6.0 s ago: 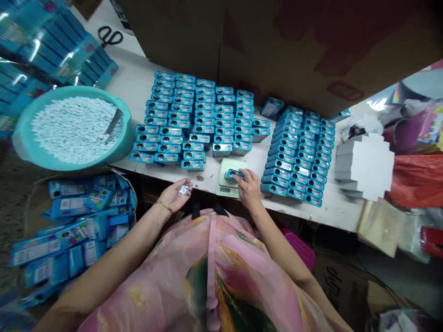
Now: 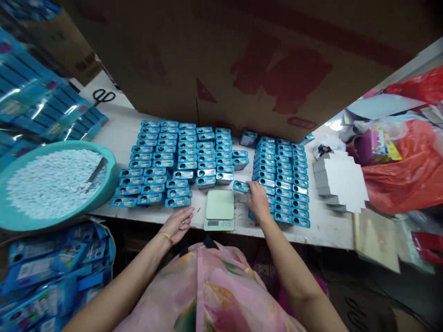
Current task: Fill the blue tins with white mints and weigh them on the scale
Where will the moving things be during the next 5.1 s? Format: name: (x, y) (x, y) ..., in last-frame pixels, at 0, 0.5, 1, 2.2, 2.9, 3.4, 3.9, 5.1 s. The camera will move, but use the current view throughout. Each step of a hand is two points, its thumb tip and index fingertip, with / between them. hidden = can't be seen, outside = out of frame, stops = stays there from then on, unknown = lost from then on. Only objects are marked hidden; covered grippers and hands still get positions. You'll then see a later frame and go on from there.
blue mint tin: (242, 186) (241, 169) stops
blue mint tin: (248, 137) (248, 137) (247, 138) (221, 208) (221, 208) (222, 208) (204, 213) (218, 216)
handful of white mints: (167, 238) (159, 238) (156, 247) (173, 239) (186, 230) (189, 224) hidden (206, 214)
left hand: (193, 211)/(193, 210) (167, 224)/(168, 220) (163, 234)/(163, 231) (176, 232)/(178, 225) (191, 226)/(192, 220) (190, 217)/(192, 215) (199, 208)/(203, 209) (210, 203)/(213, 203)
right hand: (248, 192)/(245, 181) (249, 152)/(247, 145) (253, 141)/(252, 134) (239, 217)/(239, 204) (230, 216)/(234, 199) (228, 215)/(230, 201) (198, 228)/(187, 222) (220, 224)/(208, 216)

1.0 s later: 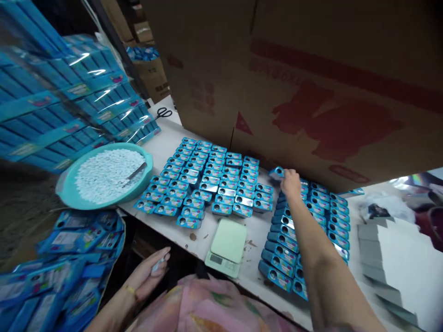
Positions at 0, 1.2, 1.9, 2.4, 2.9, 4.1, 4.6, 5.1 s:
blue mint tin: (279, 173) (232, 247) (232, 247) (233, 247) (213, 252) (226, 262) (234, 248) (233, 249)
handful of white mints: (158, 266) (175, 262) (190, 260) (195, 252) hidden (214, 247) (210, 245) (188, 251)
left hand: (168, 253)/(169, 249) (180, 256)/(184, 248) (196, 256)/(199, 249) (197, 244)/(201, 244) (209, 236)/(213, 240) (222, 236)/(225, 238) (213, 234)/(216, 235) (191, 242)/(195, 241)
right hand: (285, 179)/(285, 171) (249, 267)/(253, 250) (239, 261)/(249, 242) (238, 259)/(244, 242) (202, 267)/(193, 254) (226, 271)/(216, 255) (239, 257)/(243, 244) (241, 266)/(252, 244)

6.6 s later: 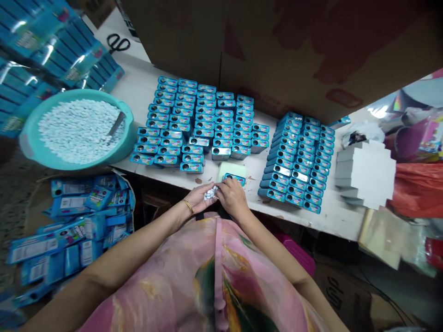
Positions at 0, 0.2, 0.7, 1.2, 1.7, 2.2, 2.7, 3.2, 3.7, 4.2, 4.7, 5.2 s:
blue mint tin: (235, 180) (235, 180) (235, 180) (235, 180) (235, 180) (235, 180) (235, 180) (235, 180) (235, 180) (233, 178) (259, 152) (258, 152)
handful of white mints: (210, 194) (212, 196) (207, 192) (211, 212) (208, 209) (195, 202) (199, 206) (210, 197) (184, 202) (184, 201) (182, 201) (187, 197)
left hand: (213, 184)/(216, 184) (217, 187)/(219, 189) (212, 183)/(218, 184) (218, 209)/(223, 205) (215, 204)/(220, 202) (201, 197)/(205, 193) (208, 199)/(212, 195) (219, 191)/(223, 187) (189, 194)/(192, 191) (191, 194)/(194, 190) (188, 194)/(191, 189) (193, 191)/(195, 186)
right hand: (219, 191)/(217, 185) (219, 192)/(217, 190) (238, 181)/(236, 176) (220, 213)/(218, 211) (232, 189)/(229, 186) (251, 188)/(252, 181) (226, 197)/(224, 188) (229, 189)/(226, 186) (248, 185)/(249, 178) (236, 187)/(236, 173) (262, 158)/(261, 149) (273, 194)/(272, 190)

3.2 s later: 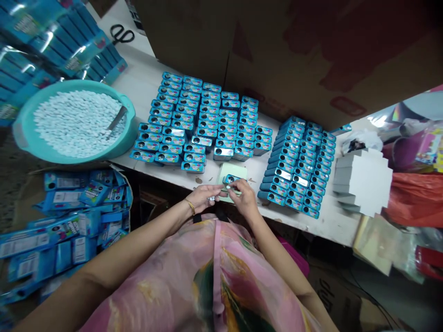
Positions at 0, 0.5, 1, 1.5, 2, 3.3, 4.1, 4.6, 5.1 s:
blue mint tin: (235, 182) (235, 182) (234, 180) (261, 155) stops
blue mint tin: (276, 199) (276, 199) (276, 199) (276, 199) (276, 193) (237, 180) (228, 176) (235, 177) (234, 175)
handful of white mints: (211, 198) (183, 202) (184, 201) (181, 200) (186, 196) (190, 195) (207, 183) (218, 177) (177, 167)
left hand: (220, 193)/(224, 188) (189, 194)/(192, 191) (191, 194)/(194, 190) (188, 194)/(191, 189) (193, 191)/(196, 186) (193, 187)/(198, 185) (219, 168)/(225, 170) (222, 167)/(225, 168) (177, 156)/(180, 157)
right hand: (230, 191)/(228, 187) (250, 188)/(251, 180) (237, 188)/(237, 175) (264, 160)/(263, 151) (274, 197)/(273, 193) (247, 192)/(253, 180) (230, 187)/(221, 178) (240, 184)/(234, 174) (237, 184)/(241, 175)

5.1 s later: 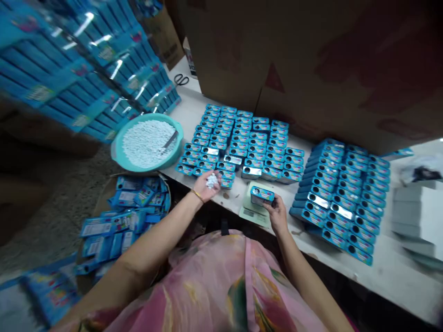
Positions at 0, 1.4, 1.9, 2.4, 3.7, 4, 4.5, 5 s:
handful of white mints: hidden hidden hidden (152, 153) hidden (241, 204) (227, 201) (214, 198)
left hand: (212, 171)/(215, 172) (233, 185)/(237, 186) unknown
right hand: (265, 203)/(269, 194) (271, 210)/(279, 196) (288, 222)/(288, 216) (285, 222)/(284, 217) (266, 234)/(262, 228) (266, 239)/(261, 232) (272, 244)/(268, 238) (278, 228)/(281, 218)

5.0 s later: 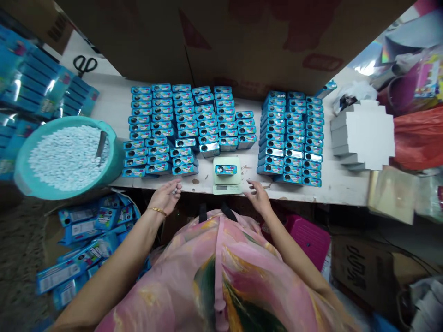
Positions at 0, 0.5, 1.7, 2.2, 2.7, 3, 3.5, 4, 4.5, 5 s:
blue mint tin: (226, 170) (222, 170) (200, 157) stops
blue mint tin: (273, 169) (273, 169) (269, 168) (233, 170) (245, 172) (250, 172) (250, 172) (245, 173) (238, 169) (253, 179)
handful of white mints: (175, 191) (177, 200) (177, 186) (190, 187) (203, 188) (211, 189) (214, 190) (217, 180) (226, 181) (235, 183)
pale green digital scale: (227, 175) (227, 175) (227, 175) (227, 175) (242, 176) stops
left hand: (178, 185)/(180, 181) (181, 194)/(182, 191) (184, 180)/(185, 178) (211, 179)/(213, 175) (224, 179)/(223, 173) (216, 189)/(215, 182) (213, 186)/(216, 184) (216, 172)/(222, 173) (231, 166)/(236, 167) (234, 174)/(237, 171)
right hand: (247, 193)/(247, 182) (224, 174)/(220, 164) (263, 172)/(263, 166) (241, 175)/(238, 174) (249, 177)/(246, 171) (277, 181)/(274, 175) (259, 183)/(263, 169) (251, 179)/(249, 169) (235, 183)/(225, 177) (264, 180)/(260, 172)

